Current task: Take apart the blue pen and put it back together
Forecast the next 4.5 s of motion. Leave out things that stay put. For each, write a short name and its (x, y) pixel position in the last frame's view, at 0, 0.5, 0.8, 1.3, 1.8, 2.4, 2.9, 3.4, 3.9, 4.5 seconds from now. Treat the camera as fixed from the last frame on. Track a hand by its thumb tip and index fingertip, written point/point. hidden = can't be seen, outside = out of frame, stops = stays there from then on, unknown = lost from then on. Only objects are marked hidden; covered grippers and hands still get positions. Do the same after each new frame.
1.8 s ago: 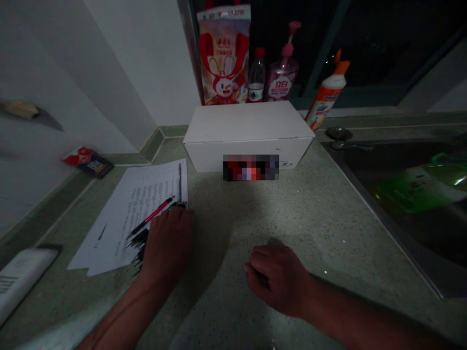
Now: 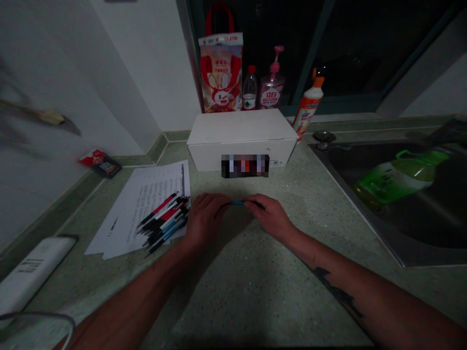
blue pen: (240, 203) (244, 216) (240, 213) (241, 213) (238, 215) (240, 215) (245, 224) (251, 217) (249, 212) (253, 221)
black pen grip section: (226, 205) (229, 205) (231, 208) (232, 210) (233, 209) (232, 208) (231, 212) (224, 209) (224, 209) (236, 212)
thin white ink refill: hidden hidden hidden hidden hidden hidden hidden (239, 202) (237, 203) (247, 210)
left hand: (228, 203)/(231, 202) (232, 205)/(235, 204) (232, 207)/(237, 205) (232, 210)/(238, 208) (232, 210)/(237, 208) (233, 211)/(236, 209) (234, 211)/(238, 208) (224, 207)/(227, 208) (226, 207)/(228, 208) (239, 214)/(242, 212)
right hand: (245, 203)/(239, 203) (245, 207)/(241, 203) (245, 206)/(240, 207) (243, 209)/(239, 210) (242, 210)/(240, 212) (244, 210)/(241, 210) (248, 209)/(243, 207) (259, 202)/(250, 202) (254, 200)/(248, 199) (251, 212)/(251, 213)

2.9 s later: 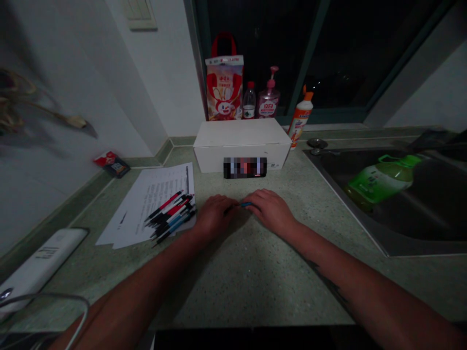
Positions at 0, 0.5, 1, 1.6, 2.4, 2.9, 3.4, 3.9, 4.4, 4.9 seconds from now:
thin white ink refill: hidden (239, 199) (237, 200) (247, 206) (255, 207) (253, 208) (250, 210) stops
left hand: (235, 207)/(238, 205) (226, 204)/(228, 205) (227, 204)/(229, 205) (239, 210)/(242, 208) (233, 208)/(235, 207) (238, 210)/(239, 207) (240, 210)/(239, 209) (234, 203)/(236, 201) (236, 204)/(238, 203) (237, 206)/(239, 205)
right hand: (247, 206)/(243, 204) (257, 200)/(249, 200) (253, 199)/(248, 197) (250, 208)/(250, 209) (267, 204)/(265, 207) (250, 211)/(247, 206) (246, 212)/(246, 213) (251, 203)/(247, 206) (247, 205)/(247, 206) (247, 206)/(244, 207)

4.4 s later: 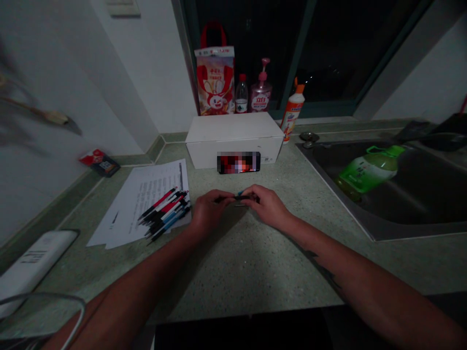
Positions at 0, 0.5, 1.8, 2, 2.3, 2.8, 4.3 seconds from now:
black pen grip section: (232, 198) (233, 199) (245, 200) (248, 204) (247, 211) (246, 203) (243, 201)
right hand: (242, 199)/(242, 200) (242, 200)/(239, 202) (243, 203)/(238, 200) (244, 208)/(240, 204) (244, 215)/(241, 210) (243, 208)/(243, 204) (244, 200)/(244, 199)

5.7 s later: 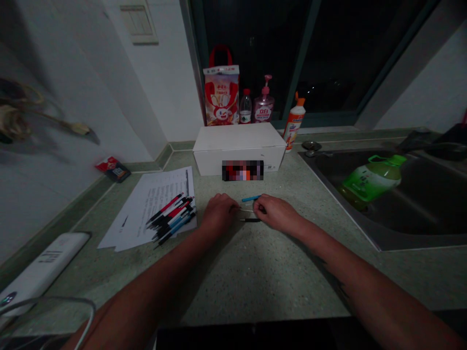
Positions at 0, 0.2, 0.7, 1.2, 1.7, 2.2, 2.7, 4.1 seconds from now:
thin white ink refill: (247, 211) (247, 211) (247, 211) (247, 211) (247, 211) (247, 211) (247, 211) (248, 191)
left hand: (234, 209)/(238, 209) (234, 207)/(238, 204) (236, 209)/(239, 212) (242, 209)/(247, 205) (241, 207)/(243, 207) (240, 209)/(243, 211) (240, 208)/(241, 205) (250, 218)/(250, 210)
right hand: (257, 210)/(257, 213) (258, 210)/(258, 213) (255, 211)/(255, 214) (253, 203)/(248, 198) (256, 204)/(253, 204) (258, 206)/(255, 207) (255, 206)/(252, 206) (265, 200)/(248, 190)

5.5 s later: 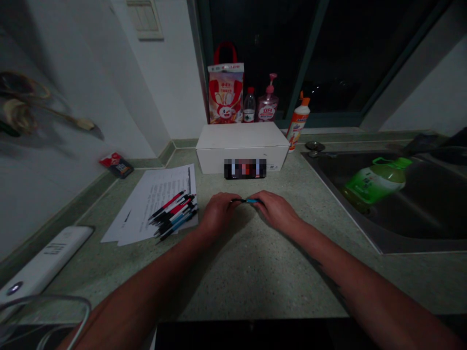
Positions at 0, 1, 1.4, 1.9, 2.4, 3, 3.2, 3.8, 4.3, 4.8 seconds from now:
left hand: (236, 202)/(241, 201) (236, 200)/(235, 192) (235, 203)/(238, 201) (236, 206)/(241, 204) (239, 208)/(243, 207) (239, 211)/(246, 209) (241, 212)/(246, 204) (238, 203)/(237, 203) (237, 205)/(237, 202) (238, 206)/(237, 206)
right hand: (254, 204)/(248, 201) (253, 203)/(246, 203) (252, 204)/(247, 201) (252, 206)/(245, 205) (250, 208)/(248, 215) (249, 210)/(253, 221) (250, 208)/(252, 218) (251, 207)/(249, 212) (251, 207)/(248, 210) (250, 207)/(248, 217)

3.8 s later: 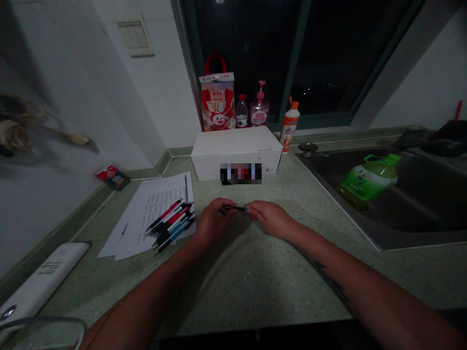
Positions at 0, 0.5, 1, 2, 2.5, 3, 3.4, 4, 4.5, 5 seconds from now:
blue pen: (246, 209) (246, 209) (246, 212) (254, 200) (254, 202) (255, 203) (258, 199) (280, 187) (277, 184) (277, 184)
black pen grip section: (239, 209) (241, 209) (238, 210) (243, 208) (245, 210) (245, 212) (254, 211) hidden hidden hidden
left hand: (235, 209)/(234, 208) (234, 211)/(234, 207) (235, 212)/(235, 211) (238, 215)/(237, 213) (241, 219)/(241, 217) (242, 219)/(241, 218) (241, 217)/(240, 213) (239, 217)/(241, 211) (240, 217)/(242, 213) (240, 219)/(243, 215)
right hand: (248, 211)/(247, 217) (249, 211)/(246, 214) (248, 212)/(247, 222) (257, 191)/(256, 185) (255, 192)/(257, 176) (256, 192)/(254, 179) (255, 193)/(257, 181) (277, 192)/(282, 183) (277, 189)/(280, 183) (282, 186)/(285, 179)

